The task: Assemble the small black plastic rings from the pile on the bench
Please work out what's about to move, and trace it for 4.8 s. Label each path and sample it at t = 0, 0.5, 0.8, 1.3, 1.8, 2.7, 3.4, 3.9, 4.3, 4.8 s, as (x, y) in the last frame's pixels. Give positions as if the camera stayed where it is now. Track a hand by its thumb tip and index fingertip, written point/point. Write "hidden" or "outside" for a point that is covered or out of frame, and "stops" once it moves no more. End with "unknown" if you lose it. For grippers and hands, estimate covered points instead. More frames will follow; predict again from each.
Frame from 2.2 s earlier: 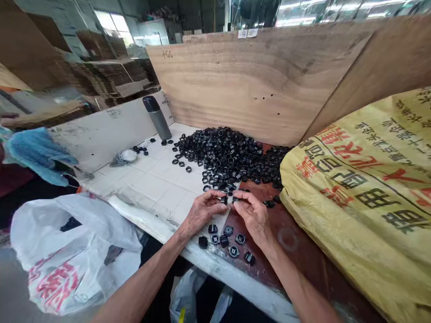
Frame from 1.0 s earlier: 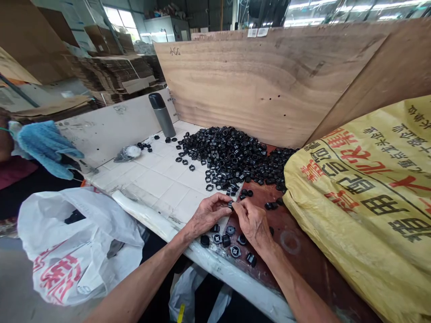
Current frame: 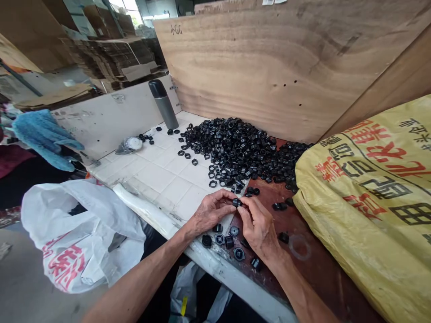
right hand: (244, 207)/(237, 201) (242, 204)/(234, 199) (243, 201)/(239, 203) (242, 206)/(243, 193) (242, 206)/(237, 203) (241, 205)/(238, 208) (240, 204)/(240, 197) (240, 204)/(238, 208) (237, 206)/(239, 212) (238, 206)/(238, 205)

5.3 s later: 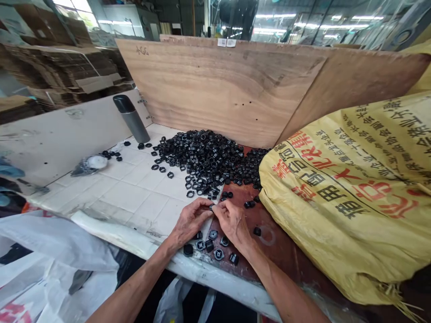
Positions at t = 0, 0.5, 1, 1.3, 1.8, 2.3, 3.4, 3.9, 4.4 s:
black plastic ring piece: (211, 207) (212, 208) (211, 214) (213, 235) stops
left hand: (213, 212)/(213, 206) (213, 212)/(213, 206) (211, 218)/(217, 213) (215, 222)/(213, 225) (209, 207)/(211, 201) (209, 209)/(210, 207) (209, 206)/(210, 201) (211, 211)/(212, 204) (211, 212)/(212, 206)
right hand: (216, 208)/(216, 212) (217, 211)/(217, 215) (216, 209)/(218, 220) (217, 211)/(225, 223) (223, 210)/(220, 208) (216, 211)/(215, 205) stops

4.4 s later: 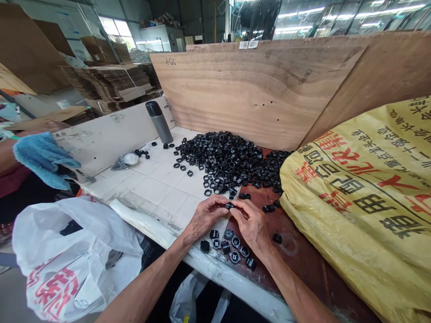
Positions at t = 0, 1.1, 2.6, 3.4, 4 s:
right hand: (234, 208)/(230, 205) (234, 209)/(231, 207) (232, 207)/(237, 218) (235, 206)/(234, 198) (232, 209)/(235, 222)

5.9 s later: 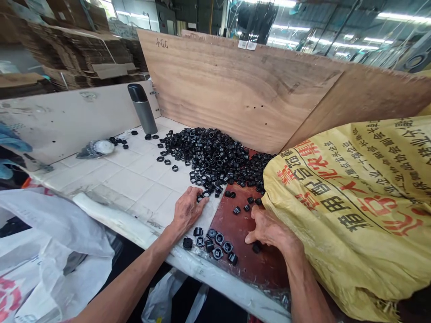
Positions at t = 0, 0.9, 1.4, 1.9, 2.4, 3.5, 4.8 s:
black plastic ring piece: (200, 196) (204, 199) (204, 201) (208, 204) (211, 203) stops
left hand: (205, 198)/(202, 193) (203, 202)/(207, 192) (201, 204)/(207, 192) (207, 207)/(210, 198) (213, 209)/(213, 199) stops

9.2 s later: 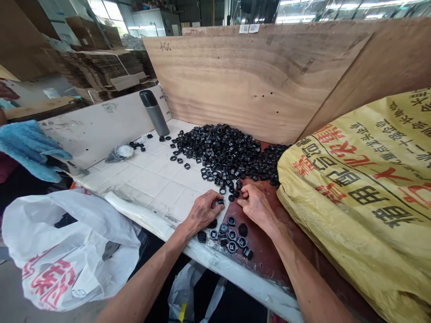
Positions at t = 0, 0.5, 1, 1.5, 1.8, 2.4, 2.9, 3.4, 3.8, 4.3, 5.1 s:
black plastic ring piece: (220, 202) (221, 200) (220, 198) (220, 193) (220, 196) (223, 195) stops
thin black plastic ring: (240, 196) (239, 195) (236, 196) (234, 198) (228, 197) (224, 195) stops
left hand: (221, 206)/(223, 200) (223, 203)/(222, 195) (220, 201)/(222, 194) (220, 196)/(222, 197) (222, 198)/(219, 194) (224, 200)/(222, 192) (225, 199)/(223, 193) (226, 201)/(223, 194) (224, 199)/(222, 194) stops
right hand: (240, 199)/(239, 194) (237, 196)/(237, 195) (227, 208)/(222, 205) (231, 200)/(232, 196) (226, 200)/(226, 197) (228, 198)/(225, 193) (228, 196)/(227, 190) (229, 195)/(227, 196) stops

